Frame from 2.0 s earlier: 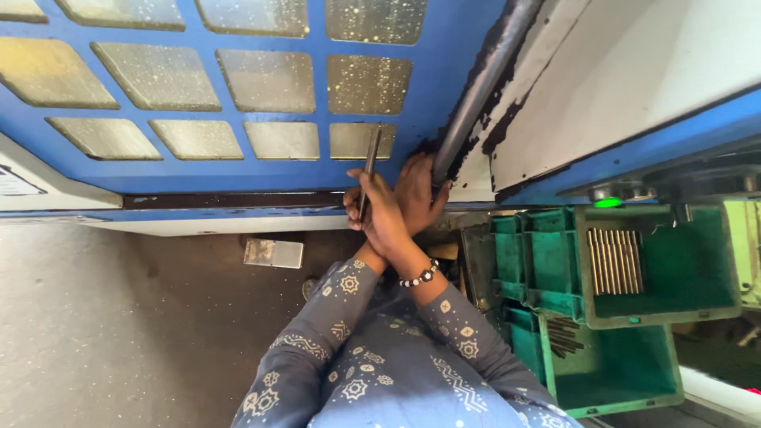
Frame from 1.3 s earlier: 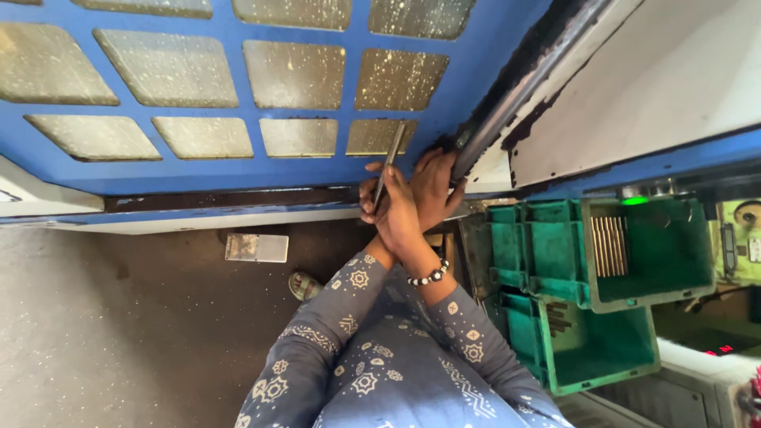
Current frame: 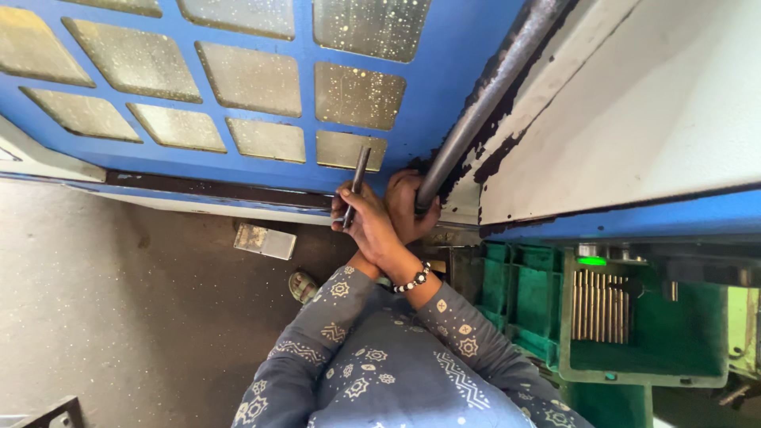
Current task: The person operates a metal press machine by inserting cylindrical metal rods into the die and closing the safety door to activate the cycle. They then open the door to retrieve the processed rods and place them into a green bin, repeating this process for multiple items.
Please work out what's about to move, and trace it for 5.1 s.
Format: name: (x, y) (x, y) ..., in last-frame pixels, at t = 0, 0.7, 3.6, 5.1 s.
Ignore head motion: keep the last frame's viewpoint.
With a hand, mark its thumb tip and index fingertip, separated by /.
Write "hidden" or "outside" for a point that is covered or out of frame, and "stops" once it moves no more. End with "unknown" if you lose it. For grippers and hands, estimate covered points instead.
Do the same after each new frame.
dark metal rod: (356, 187) (356, 186) (354, 188) (378, 179)
left hand: (437, 200)/(428, 183) (436, 201)/(427, 180) (435, 202)/(426, 183) (413, 222)/(396, 188)
right hand: (345, 192)/(342, 192) (345, 191)/(342, 191) (344, 194)/(339, 193) (388, 155)/(375, 161)

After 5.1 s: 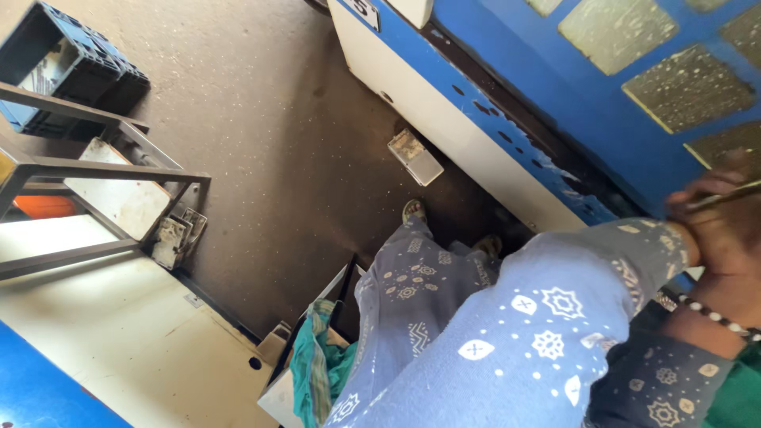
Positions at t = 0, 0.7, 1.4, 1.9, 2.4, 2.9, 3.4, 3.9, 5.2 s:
dark metal rod: (725, 196) outside (743, 177) outside (727, 198) (707, 201) (693, 209) (695, 217) (690, 191)
left hand: (742, 266)/outside (730, 289)/outside (729, 244)/outside (735, 239)/outside outside outside outside outside outside
right hand: outside/(751, 178) outside outside outside (742, 176)/(723, 174) (712, 185)/(703, 184) (691, 197)/(684, 189) (685, 210)/(680, 202) (680, 188)/(676, 181)

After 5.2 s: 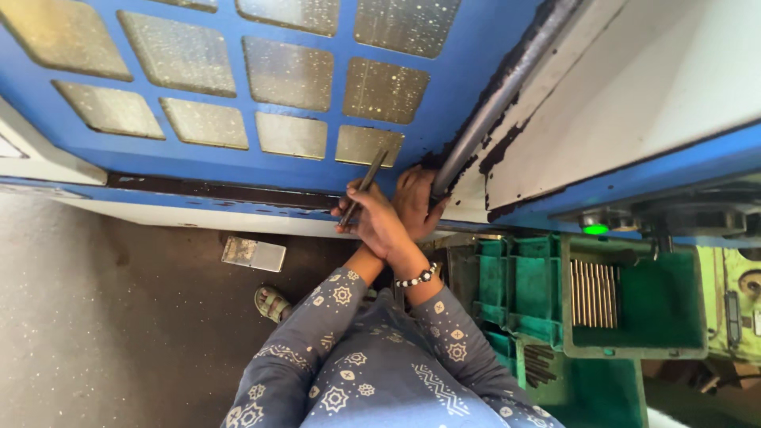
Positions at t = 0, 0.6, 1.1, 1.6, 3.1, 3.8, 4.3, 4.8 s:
right hand: (353, 192)/(353, 187) (357, 197)/(352, 185) (359, 200)/(351, 182) (356, 201)/(350, 184) (359, 193)/(353, 175) (362, 194)/(355, 176) (366, 192)/(355, 175) (372, 192)/(357, 179)

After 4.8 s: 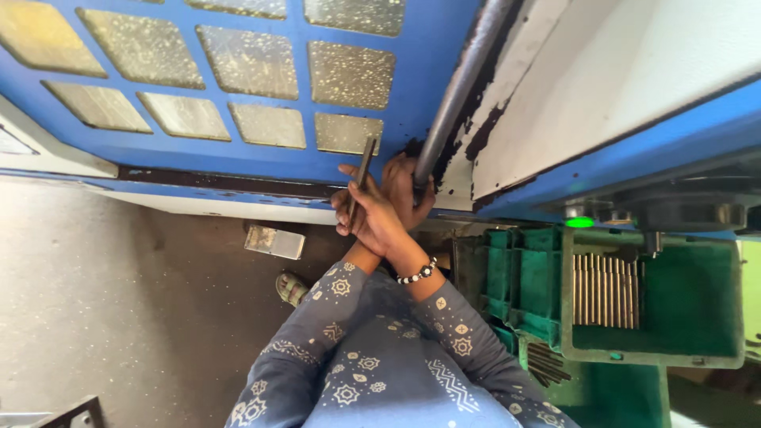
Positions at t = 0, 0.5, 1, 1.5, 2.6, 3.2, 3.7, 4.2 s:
dark metal rod: (359, 182) (356, 188) (339, 174) (383, 240) (254, 118) (234, 89) (250, 72) (235, 39)
machined metal rod: hidden hidden hidden hidden (207, 32) (224, 34) (233, 40) (236, 58)
blue sliding door with grid windows: (249, 63) (249, 63) (249, 63) (233, 60) outside outside (4, 40) outside
left hand: (430, 184)/(419, 164) (430, 184)/(419, 162) (440, 189)/(429, 163) (420, 199)/(412, 166) (127, 147)/(118, 143) (117, 148)/(113, 140) stops
right hand: (356, 182)/(342, 168) (343, 190)/(337, 178) (331, 168)/(323, 161) (368, 264)/(384, 228) (271, 59)/(264, 71) (246, 40)/(243, 44) (284, 31)/(257, 42) (248, 19)/(255, 46)

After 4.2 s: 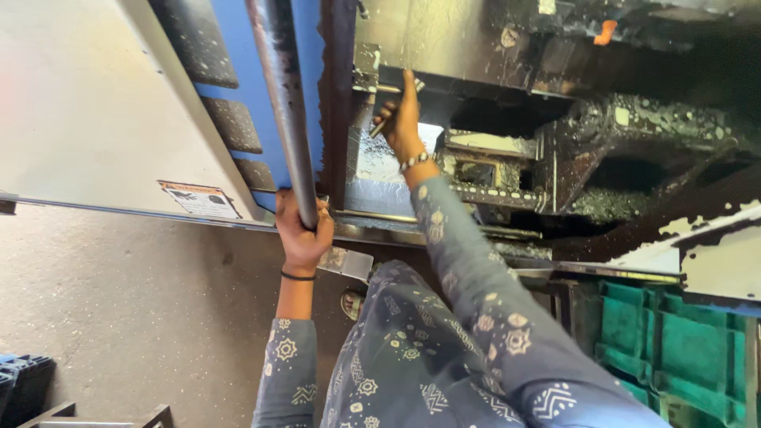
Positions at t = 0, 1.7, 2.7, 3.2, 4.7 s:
machined metal rod: (394, 112) outside outside hidden hidden
blue sliding door with grid windows: (238, 109) hidden (525, 235) (534, 231) outside
right hand: (409, 74)/(399, 94) outside outside (654, 409)/(655, 396) outside

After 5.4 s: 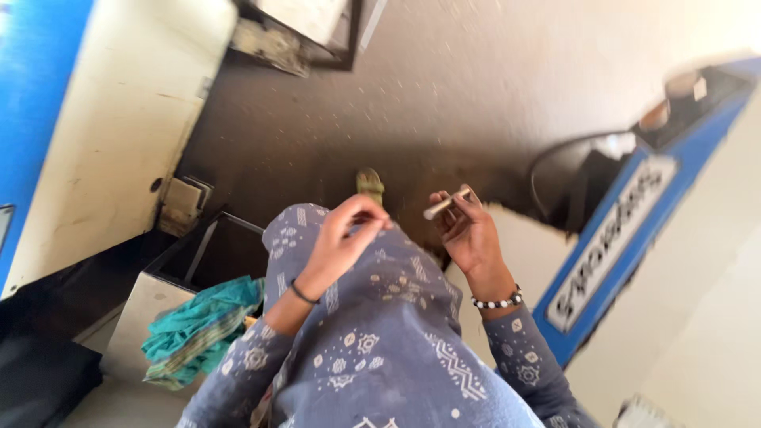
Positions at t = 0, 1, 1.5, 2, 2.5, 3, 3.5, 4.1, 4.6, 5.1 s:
dark metal rod: (447, 203) (221, 75) outside outside outside outside outside outside stops
left hand: (381, 222)/(383, 221) outside outside outside outside outside outside outside outside outside
right hand: (458, 197)/(461, 188) (240, 70)/(245, 53) outside outside outside outside outside outside outside outside

